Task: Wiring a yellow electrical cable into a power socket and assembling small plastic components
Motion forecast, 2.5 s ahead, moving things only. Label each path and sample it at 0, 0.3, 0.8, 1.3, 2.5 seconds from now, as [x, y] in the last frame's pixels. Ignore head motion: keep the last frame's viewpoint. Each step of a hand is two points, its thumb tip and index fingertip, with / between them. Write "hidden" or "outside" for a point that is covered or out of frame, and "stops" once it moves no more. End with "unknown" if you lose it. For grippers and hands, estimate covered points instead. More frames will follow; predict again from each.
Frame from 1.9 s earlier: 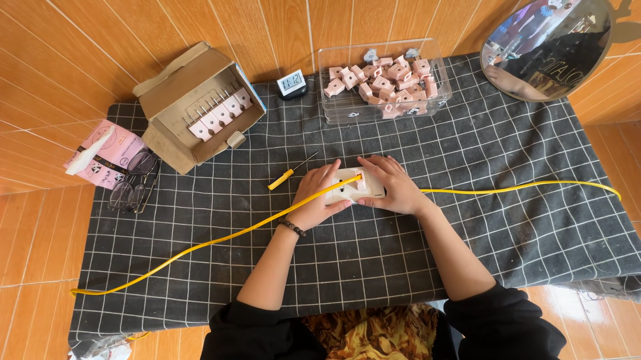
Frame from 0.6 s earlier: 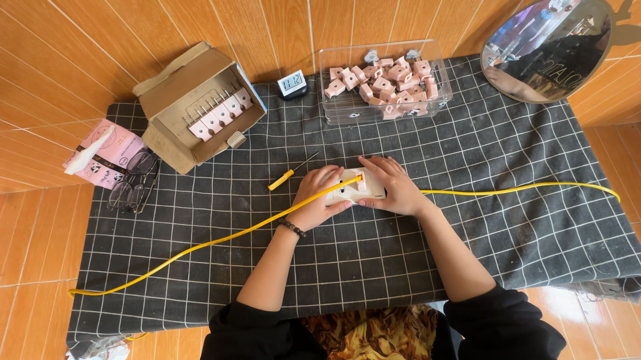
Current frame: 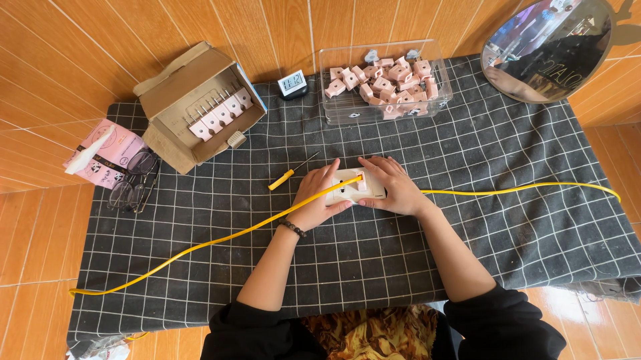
left hand: [350, 203]/[341, 160] [350, 203]/[344, 163] [350, 203]/[342, 160] [352, 203]/[345, 164] [355, 203]/[349, 187]

